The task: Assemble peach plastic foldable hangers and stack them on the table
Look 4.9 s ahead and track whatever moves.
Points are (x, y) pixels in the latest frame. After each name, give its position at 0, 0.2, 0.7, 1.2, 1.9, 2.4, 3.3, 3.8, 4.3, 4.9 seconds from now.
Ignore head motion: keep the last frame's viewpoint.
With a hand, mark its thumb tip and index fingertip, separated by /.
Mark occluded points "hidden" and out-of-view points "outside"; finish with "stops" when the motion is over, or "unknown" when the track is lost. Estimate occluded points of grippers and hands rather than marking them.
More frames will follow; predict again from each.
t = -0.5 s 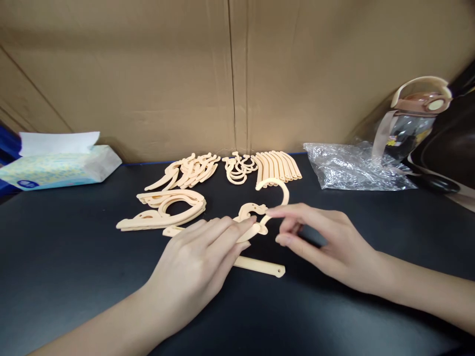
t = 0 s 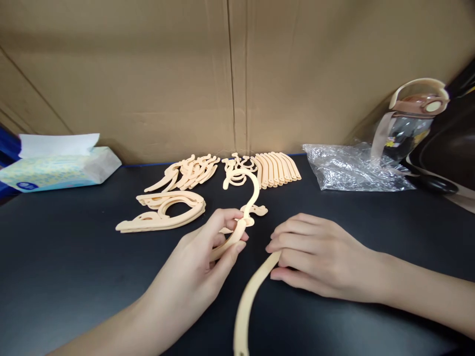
peach plastic hanger hook: (256, 186) (257, 191) (245, 199) (248, 205) (246, 208) (246, 211) (250, 213) (251, 214) (257, 217) (259, 221)
peach curved hanger arm: (221, 251) (227, 257) (211, 284) (210, 295) (208, 296) (204, 297) (203, 301) (210, 299) (215, 297) (216, 300)
peach curved hanger arm: (258, 279) (260, 267) (267, 272) (281, 276) (288, 260) (282, 244) (280, 255) (279, 261) (281, 268) (283, 269)
left hand: (242, 242)/(249, 223) (250, 250)/(257, 227) (250, 227)/(250, 247) (257, 239)/(256, 245) (259, 238)/(250, 246) (257, 233)/(251, 244) (262, 245)/(251, 253) (264, 249)/(247, 257) (262, 249)/(250, 268) (262, 250)/(250, 273)
right hand: (272, 273)/(276, 270) (272, 270)/(267, 262) (276, 255)/(266, 262) (282, 250)/(269, 266) (281, 285)/(288, 256) (280, 251)/(275, 248) (277, 257)/(283, 254) (278, 266)/(278, 261) (276, 274)/(287, 274) (276, 275)/(286, 273)

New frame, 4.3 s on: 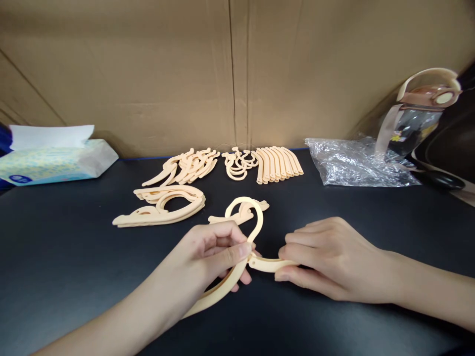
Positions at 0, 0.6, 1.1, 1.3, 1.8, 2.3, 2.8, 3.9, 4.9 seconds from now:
peach plastic hanger hook: (258, 212) (260, 215) (263, 218) (265, 219) (270, 229) (270, 229) (273, 233) (273, 235) (268, 230)
peach curved hanger arm: (213, 296) (215, 298) hidden hidden hidden hidden (146, 284) (142, 284) (150, 278)
peach curved hanger arm: (284, 264) (285, 266) (287, 263) (287, 259) (285, 253) (285, 254) (285, 259) (286, 256) (274, 250)
left hand: (264, 245)/(250, 264) (263, 246)/(250, 269) (258, 258)/(242, 288) (258, 255)/(241, 289) (263, 282)/(246, 293) (263, 280)/(249, 292) (256, 287)/(241, 301) (250, 289)/(236, 305) (252, 288)/(233, 306)
right hand: (278, 271)/(289, 271) (278, 273)/(288, 269) (277, 276)/(286, 263) (277, 271)/(287, 255) (277, 271)/(281, 246) (277, 275)/(281, 248) (280, 280)/(284, 254) (281, 276)/(282, 253) (287, 250)/(276, 242)

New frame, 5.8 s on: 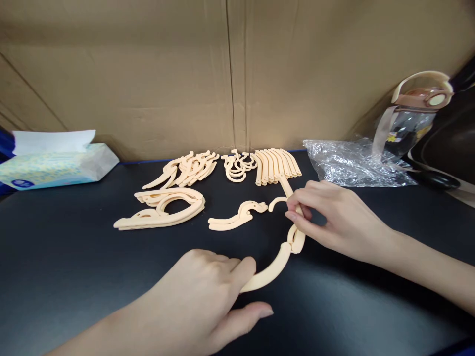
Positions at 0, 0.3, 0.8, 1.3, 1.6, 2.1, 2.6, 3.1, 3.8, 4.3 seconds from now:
peach plastic hanger hook: (286, 203) (289, 200) (284, 209) (283, 210) (283, 210) (283, 207) (286, 191) (282, 203) (278, 210) (272, 215)
peach curved hanger arm: (256, 282) (274, 272) (296, 249) (295, 248) (295, 248) (276, 252) (274, 240) (280, 241) (273, 261) (268, 271)
peach curved hanger arm: (295, 210) (298, 205) (294, 203) (292, 202) (292, 202) (294, 201) (298, 182) (292, 192) (286, 193) (279, 198)
peach notched hanger tip: (237, 222) (237, 222) (237, 222) (242, 219) (242, 222) (239, 225) (237, 225) (243, 250) (251, 264) (254, 268)
left hand: (257, 301)/(237, 301) (259, 279)/(244, 291) (250, 257)/(261, 243) (251, 258)/(255, 222) (248, 250)/(248, 234) (226, 240)/(241, 231) (220, 236)/(244, 219) (246, 249)/(238, 257) (246, 269)/(241, 284) (269, 275)/(244, 282)
right hand: (291, 212)/(297, 218) (300, 207)/(293, 197) (299, 198)/(294, 198) (295, 199)/(296, 202) (292, 204)/(292, 204) (277, 257)/(277, 253) (282, 242)/(281, 248) (280, 244)/(278, 246) (279, 264)/(286, 264) (275, 275)/(289, 279)

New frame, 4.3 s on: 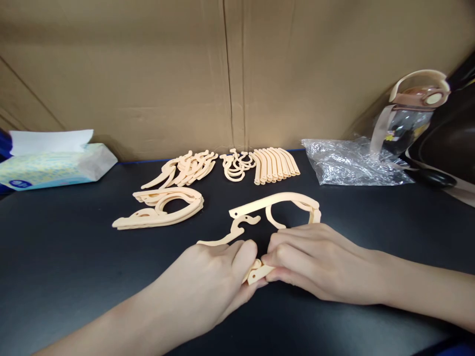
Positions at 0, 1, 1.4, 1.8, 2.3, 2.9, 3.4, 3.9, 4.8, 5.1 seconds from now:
peach plastic hanger hook: (269, 215) (273, 214) (274, 215) (274, 217) (272, 219) (271, 219) (270, 218) (270, 218) (264, 220) (264, 224)
peach curved hanger arm: (265, 270) (267, 269) (269, 267) (271, 263) (270, 265) (269, 268) (269, 267) (270, 266) (275, 256) (280, 255)
peach curved hanger arm: (276, 198) (280, 197) (282, 198) (282, 201) (281, 203) (279, 204) (278, 204) (277, 203) (269, 207) (268, 210)
left hand: (266, 274)/(242, 280) (259, 275)/(240, 285) (254, 269)/(235, 287) (243, 261)/(231, 282) (251, 268)/(234, 280) (256, 273)/(233, 283) (255, 271)/(234, 283) (254, 271)/(233, 287) (254, 271)/(240, 284) (254, 274)/(240, 287)
right hand: (271, 273)/(286, 277) (273, 272)/(277, 276) (274, 271)/(280, 275) (272, 267)/(279, 271) (272, 268)/(280, 273) (271, 270)/(280, 273) (269, 268)/(279, 271) (270, 270)/(279, 272) (279, 265)/(271, 251) (285, 225)/(283, 228)

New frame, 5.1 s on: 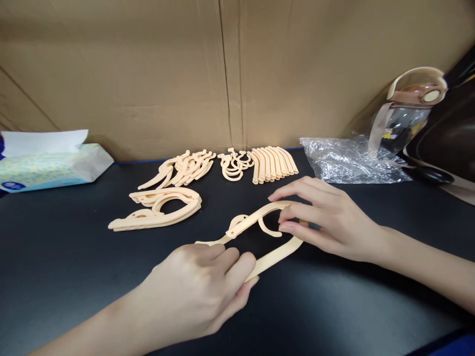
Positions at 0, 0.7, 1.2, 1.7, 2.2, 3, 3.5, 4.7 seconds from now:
peach plastic hanger hook: (262, 223) (266, 212) (267, 209) (266, 203) (265, 202) (264, 205) (262, 216) (259, 233)
peach curved hanger arm: (278, 254) (284, 263) (281, 265) (273, 271) (272, 273) (273, 276) (271, 266) (269, 257)
peach curved hanger arm: (266, 209) (274, 201) (275, 199) (276, 194) (276, 195) (276, 198) (272, 205) (270, 219)
peach notched hanger tip: hidden (204, 239) (242, 220) (263, 257) (263, 260) (261, 268) (259, 255) (250, 233)
left hand: (252, 275)/(237, 288) (237, 285)/(258, 278) (245, 264)/(262, 267) (234, 252)/(263, 253) (234, 253)/(262, 257) (261, 297)/(270, 258) (251, 270)/(262, 253) (241, 242)/(228, 256)
right hand: (283, 224)/(281, 227) (278, 217)/(269, 218) (280, 212)/(269, 214) (282, 209)/(270, 208) (281, 210)/(270, 209) (280, 212)/(268, 211) (277, 220)/(267, 221) (276, 244)/(264, 240)

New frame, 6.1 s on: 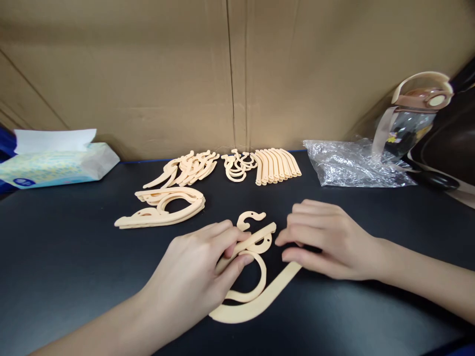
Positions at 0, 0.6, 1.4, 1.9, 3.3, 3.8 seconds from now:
peach plastic hanger hook: (262, 279) (256, 268) (241, 244) hidden hidden hidden
peach curved hanger arm: (232, 254) (242, 242) (228, 220) (243, 217) stops
peach curved hanger arm: (263, 301) (257, 288) (240, 263) (252, 269) (247, 251) (243, 245)
peach notched hanger tip: (256, 248) (261, 252) (245, 227) (251, 223) (244, 222) (244, 221)
peach notched hanger tip: (241, 224) (264, 229) (278, 219) (290, 235) (300, 215) (290, 223)
left hand: (244, 250)/(248, 250) (239, 243)/(261, 240) (226, 224)/(239, 224) (248, 259)/(260, 260) (247, 253)/(252, 255) (246, 247)/(248, 245)
right hand: (282, 255)/(280, 248) (281, 223)/(292, 230) (291, 231)/(282, 235) (280, 240)/(290, 238) (285, 219)/(285, 220) (283, 227)/(284, 230)

